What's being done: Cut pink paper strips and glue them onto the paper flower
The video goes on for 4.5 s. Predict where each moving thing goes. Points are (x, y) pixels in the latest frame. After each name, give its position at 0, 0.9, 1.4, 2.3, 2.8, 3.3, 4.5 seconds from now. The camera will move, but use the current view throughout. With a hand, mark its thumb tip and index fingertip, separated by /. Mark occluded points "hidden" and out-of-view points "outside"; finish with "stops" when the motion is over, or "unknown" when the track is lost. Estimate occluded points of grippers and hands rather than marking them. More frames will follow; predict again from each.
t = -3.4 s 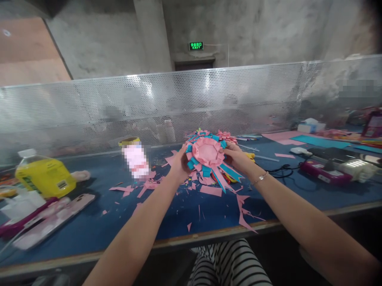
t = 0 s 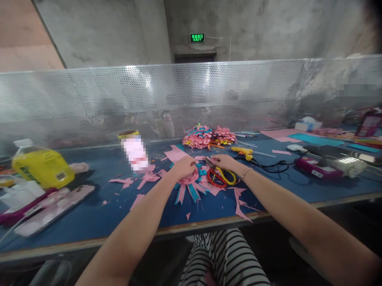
pink paper strip: (201, 158) (208, 155) (212, 164) (200, 161) (198, 160) (197, 158) (195, 158)
yellow hot glue gun: (243, 153) (243, 153) (243, 153) (243, 151) (243, 131) (220, 138) (228, 149)
left hand: (193, 166)/(198, 167) (209, 161)/(208, 160) (208, 159)/(205, 157) (199, 156)/(199, 156) (198, 155)/(199, 155) (196, 156)/(198, 160) (197, 153)/(198, 155)
right hand: (212, 162)/(211, 160) (208, 159)/(208, 154) (206, 152)/(199, 154) (242, 154)/(247, 154) (240, 138)/(242, 136) (220, 146)/(225, 139) (229, 155)/(232, 150)

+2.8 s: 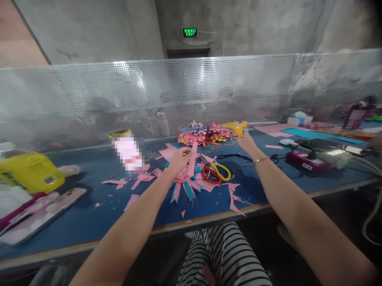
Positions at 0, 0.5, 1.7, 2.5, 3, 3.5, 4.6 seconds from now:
pink paper strip: (193, 158) (192, 156) (190, 156) (196, 151) (198, 150) stops
yellow hot glue gun: (236, 128) (213, 135) (222, 146) (231, 151) stops
left hand: (192, 153)/(193, 153) (191, 154)/(193, 157) (191, 151)/(192, 152) (194, 154)/(194, 153) (195, 155)/(197, 154) (200, 153)/(197, 152) (199, 155)/(194, 151)
right hand: (233, 134)/(236, 132) (214, 143)/(219, 136) (223, 152)/(227, 147) (198, 153)/(200, 156) (198, 152)/(203, 152) (199, 151)/(203, 152) (203, 148)/(204, 148)

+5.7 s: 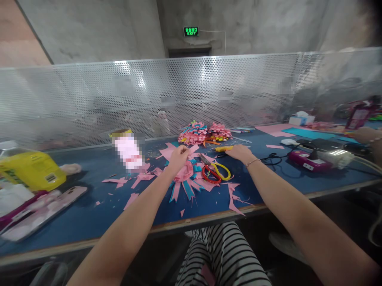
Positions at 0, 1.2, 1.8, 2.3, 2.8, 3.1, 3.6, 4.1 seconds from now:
pink and blue paper flower: (185, 174) (185, 174) (185, 174) (185, 174) (185, 174) (181, 174) (184, 174) (187, 162)
pink paper strip: (191, 150) (192, 153) (192, 152) (194, 147) (201, 144) (206, 142) (208, 144) (209, 145)
yellow hot glue gun: hidden (214, 138) (215, 140) (225, 145) (238, 150) stops
left hand: (188, 152)/(189, 154) (186, 152)/(186, 155) (187, 151)/(186, 154) (193, 151)/(192, 153) (202, 153)/(198, 154) (186, 157)/(181, 152) (179, 165)/(182, 159) (183, 152)/(187, 146)

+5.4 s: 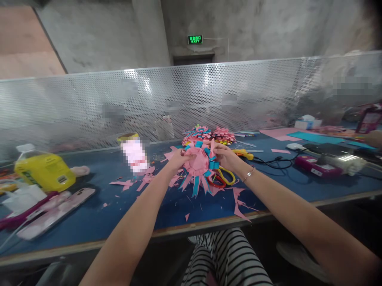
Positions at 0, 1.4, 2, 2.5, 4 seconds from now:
pink and blue paper flower: (198, 162) (202, 144) (197, 148) (198, 152) (196, 148)
pink paper strip: (213, 148) (236, 127) (211, 145) hidden hidden
right hand: (213, 152)/(215, 151) (234, 130)/(237, 131) (215, 147)/(211, 147) (211, 153)/(205, 154) (218, 154)/(206, 156)

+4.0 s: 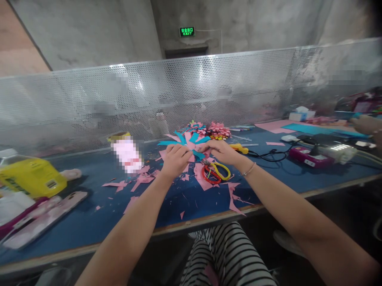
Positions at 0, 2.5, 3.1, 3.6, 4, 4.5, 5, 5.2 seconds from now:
pink and blue paper flower: (189, 145) (187, 155) (187, 158) (187, 159) (187, 158) (190, 157) (185, 156) (184, 155)
yellow hot glue gun: (239, 149) (229, 145) (202, 143) (200, 144) (201, 144) (211, 135) (227, 129) (229, 131)
left hand: (187, 155)/(192, 155) (189, 153)/(185, 160) (179, 151)/(180, 154) (179, 151)/(180, 151) (181, 152)/(182, 150) (190, 154)/(189, 156) (191, 163)/(191, 158) (191, 161)/(191, 155)
right hand: (212, 150)/(200, 153) (230, 148)/(234, 147) (208, 151)/(209, 142) (208, 150)/(207, 145) (210, 149)/(208, 143) (214, 144)/(219, 134) (226, 138)/(234, 131) (227, 139)/(235, 132)

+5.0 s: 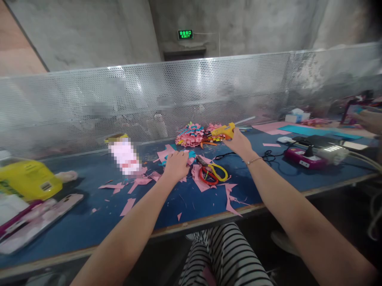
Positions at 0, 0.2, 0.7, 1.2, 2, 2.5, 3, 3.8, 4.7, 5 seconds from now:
pink and blue paper flower: (183, 157) (182, 157) (183, 155) (179, 150) (190, 147) (194, 147) (196, 146) (195, 145) (218, 148) (218, 148)
yellow hot glue gun: (224, 131) (226, 133) (230, 132) (232, 136) (241, 148) stops
left hand: (188, 164)/(188, 159) (189, 163)/(189, 157) (184, 161)/(184, 159) (177, 152)/(176, 152) (176, 143)/(174, 143) (170, 139)/(177, 143) (174, 142)/(177, 142) (185, 149)/(183, 146) (183, 166)/(184, 155) (179, 164)/(182, 157)

